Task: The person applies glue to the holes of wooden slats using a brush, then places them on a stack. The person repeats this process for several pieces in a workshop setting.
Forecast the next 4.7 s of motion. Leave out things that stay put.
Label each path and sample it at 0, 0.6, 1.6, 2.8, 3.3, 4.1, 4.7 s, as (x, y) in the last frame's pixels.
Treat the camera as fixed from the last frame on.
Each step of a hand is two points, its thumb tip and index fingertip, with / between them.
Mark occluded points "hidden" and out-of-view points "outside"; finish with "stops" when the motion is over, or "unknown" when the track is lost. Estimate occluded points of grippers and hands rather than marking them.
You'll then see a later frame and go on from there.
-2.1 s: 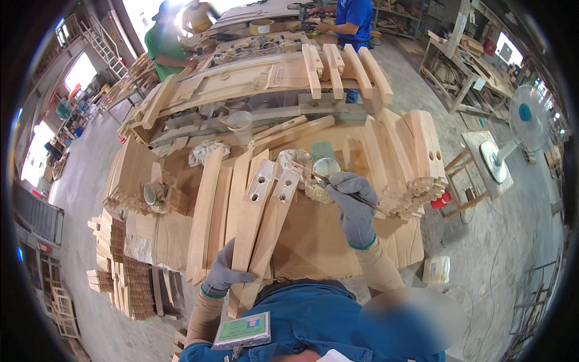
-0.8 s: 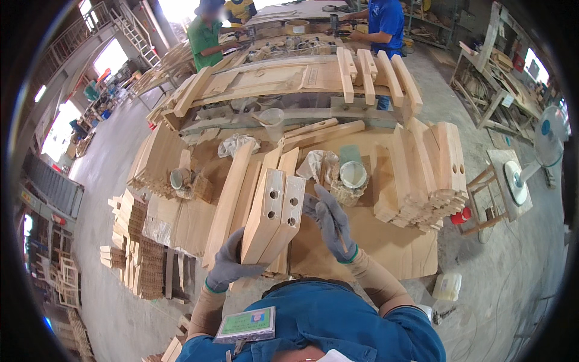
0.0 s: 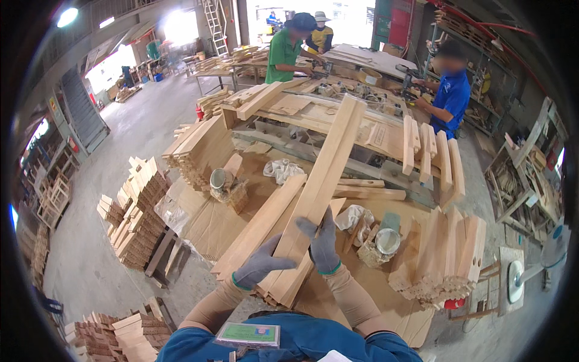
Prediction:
pair of long drilled wooden slats: (318, 190) (284, 121) (280, 106) stops
pair of short drilled wooden slats: hidden hidden hidden (186, 174) (280, 218) (343, 271) (300, 260)
left hand: (293, 262)/(294, 234) (264, 152)/(269, 151) (251, 117)/(241, 117) (169, 201)/(172, 199) (263, 274)/(241, 243) (342, 295)/(347, 275) (287, 291)/(293, 267)
right hand: (296, 223)/(312, 199) (295, 229)/(307, 212) (297, 232)/(309, 215) (295, 227)/(306, 210) (285, 202)/(289, 195) (358, 270)/(357, 259) (403, 244)/(402, 245)

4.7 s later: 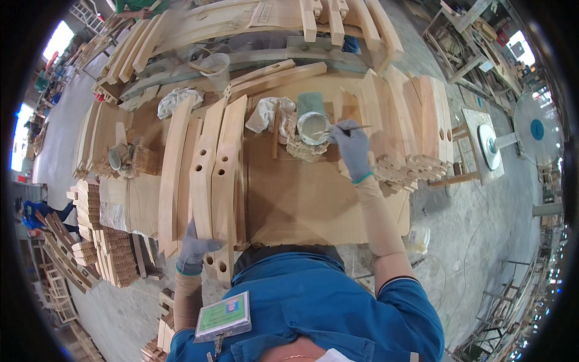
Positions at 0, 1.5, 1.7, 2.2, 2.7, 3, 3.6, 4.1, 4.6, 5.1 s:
thin glue brush: (342, 129) (355, 151) (336, 156) (325, 148) (317, 169) (303, 169) (297, 114) (301, 96) (308, 136) (325, 169)
pair of short drilled wooden slats: (215, 199) (253, 193) (257, 195) (255, 198) (251, 199) (250, 202) (248, 198) (249, 198) (239, 197) (244, 203)
left hand: (217, 243)/(214, 209) (248, 233)/(246, 187) (248, 242)/(247, 189) (246, 247)/(245, 191) (244, 247)/(243, 192) (246, 246)/(245, 192) (247, 244)/(240, 191) (244, 248)/(238, 194) (233, 245)/(232, 190) (236, 256)/(236, 197)
right hand: (333, 127)/(334, 127) (354, 135)/(348, 137) (343, 143)/(332, 147) (325, 148)/(330, 146) (306, 173)/(305, 173) (316, 155)/(319, 154) (261, 128)/(281, 134) (265, 115)/(290, 118) (312, 132)/(320, 134) (305, 162)/(316, 161)

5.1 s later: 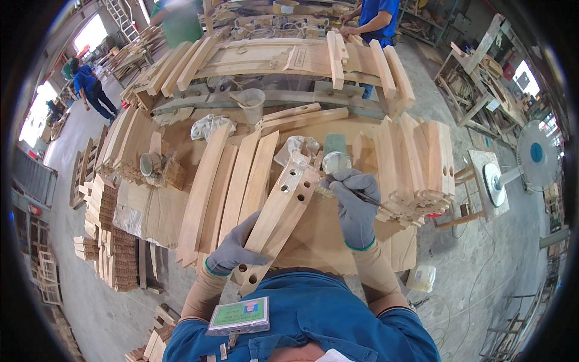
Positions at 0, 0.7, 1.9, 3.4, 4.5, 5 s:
thin glue brush: (353, 192) (365, 167) (364, 182) (352, 201) (345, 127) (336, 128)
pair of short drilled wooden slats: (279, 219) (264, 219) (269, 209) (277, 211) stops
left hand: (266, 263)/(271, 214) (260, 263)/(259, 219) (266, 246)/(262, 206) (269, 257)/(267, 209) stops
right hand: (338, 186)/(347, 185) (357, 164)/(358, 164) (368, 178)/(365, 176) (340, 203)/(353, 200) (311, 150)/(324, 156) (309, 141)/(330, 147)

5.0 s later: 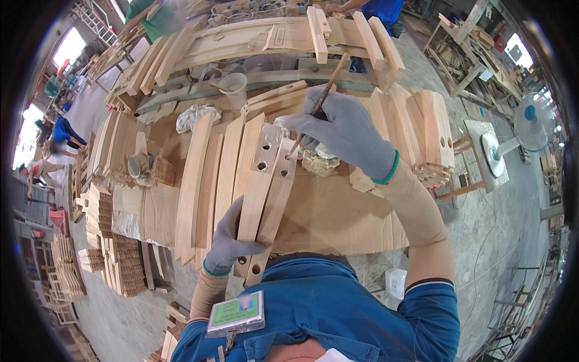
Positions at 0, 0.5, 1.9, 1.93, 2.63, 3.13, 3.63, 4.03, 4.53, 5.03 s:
thin glue brush: (318, 104) (322, 142) hidden hidden hidden hidden (241, 181) (236, 180) (236, 178) (242, 174)
pair of short drilled wooden slats: (265, 199) (258, 198) (255, 195) (252, 191) (166, 158) (117, 74) (152, 50) (148, 58) (167, 48) (163, 50)
left hand: (264, 249)/(256, 197) (260, 247)/(252, 197) (269, 232)/(242, 179) (266, 230)/(238, 178) (172, 215)/(169, 184) (117, 97)/(122, 86) (150, 57)/(145, 57) (149, 55)/(150, 55) (161, 52)/(158, 51) (165, 46)/(160, 51)
right hand: (289, 122)/(314, 126) (324, 144)/(336, 139) (301, 162)/(290, 143) (292, 165)/(282, 145) (166, 133)/(171, 120) (234, 163)/(243, 143) (239, 170)/(248, 151) stops

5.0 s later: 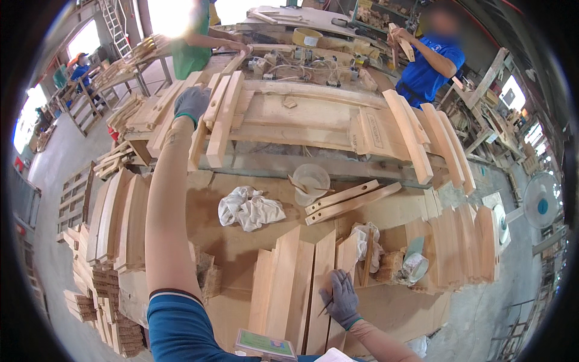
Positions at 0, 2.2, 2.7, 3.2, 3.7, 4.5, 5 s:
thin glue brush: (331, 300) hidden hidden hidden (457, 136) (454, 133) (452, 131)
short slotted wooden slat: hidden (496, 249) (499, 249) (512, 201) (458, 132) (454, 138) (454, 138)
short slotted wooden slat: hidden (488, 243) (488, 243) (488, 243) (491, 243) (494, 243) (454, 139)
left hand: (217, 95)/(206, 98) (370, 344)/(360, 330) (340, 326)/(322, 313) (333, 296)/(315, 275) (339, 296)/(318, 276) stops
right hand: (323, 291)/(335, 275) (482, 257)/(489, 253) (494, 251)/(493, 252) (507, 207)/(505, 204) (452, 136)/(455, 135) (487, 247)/(496, 235) (447, 135)/(449, 129)

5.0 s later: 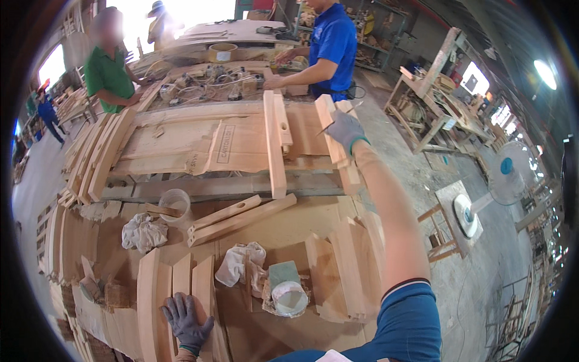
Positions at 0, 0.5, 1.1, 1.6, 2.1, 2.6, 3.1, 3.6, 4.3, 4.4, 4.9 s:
thin glue brush: (339, 119) (331, 149) (397, 286) outside outside (237, 359) hidden hidden (320, 301) (321, 300) (314, 303)
short slotted wooden slat: (333, 129) (323, 124) (318, 133) stops
pair of long drilled wooden slats: (193, 303) (193, 303) (193, 303) (193, 303) (193, 303) (208, 311) (235, 324) (202, 306) (206, 355) (208, 354) (207, 349)
left hand: (212, 320)/(186, 298) (211, 320)/(186, 299) (217, 322)/(193, 303) outside outside outside (198, 337)/(226, 334) outside/(204, 347) outside outside outside
right hand: (330, 125)/(336, 117) (329, 160)/(329, 156) (387, 290)/(393, 270) outside outside outside/(221, 347) outside (344, 356)/(335, 350) (308, 301)/(310, 301) (310, 300)/(311, 300) (323, 300)/(319, 299)

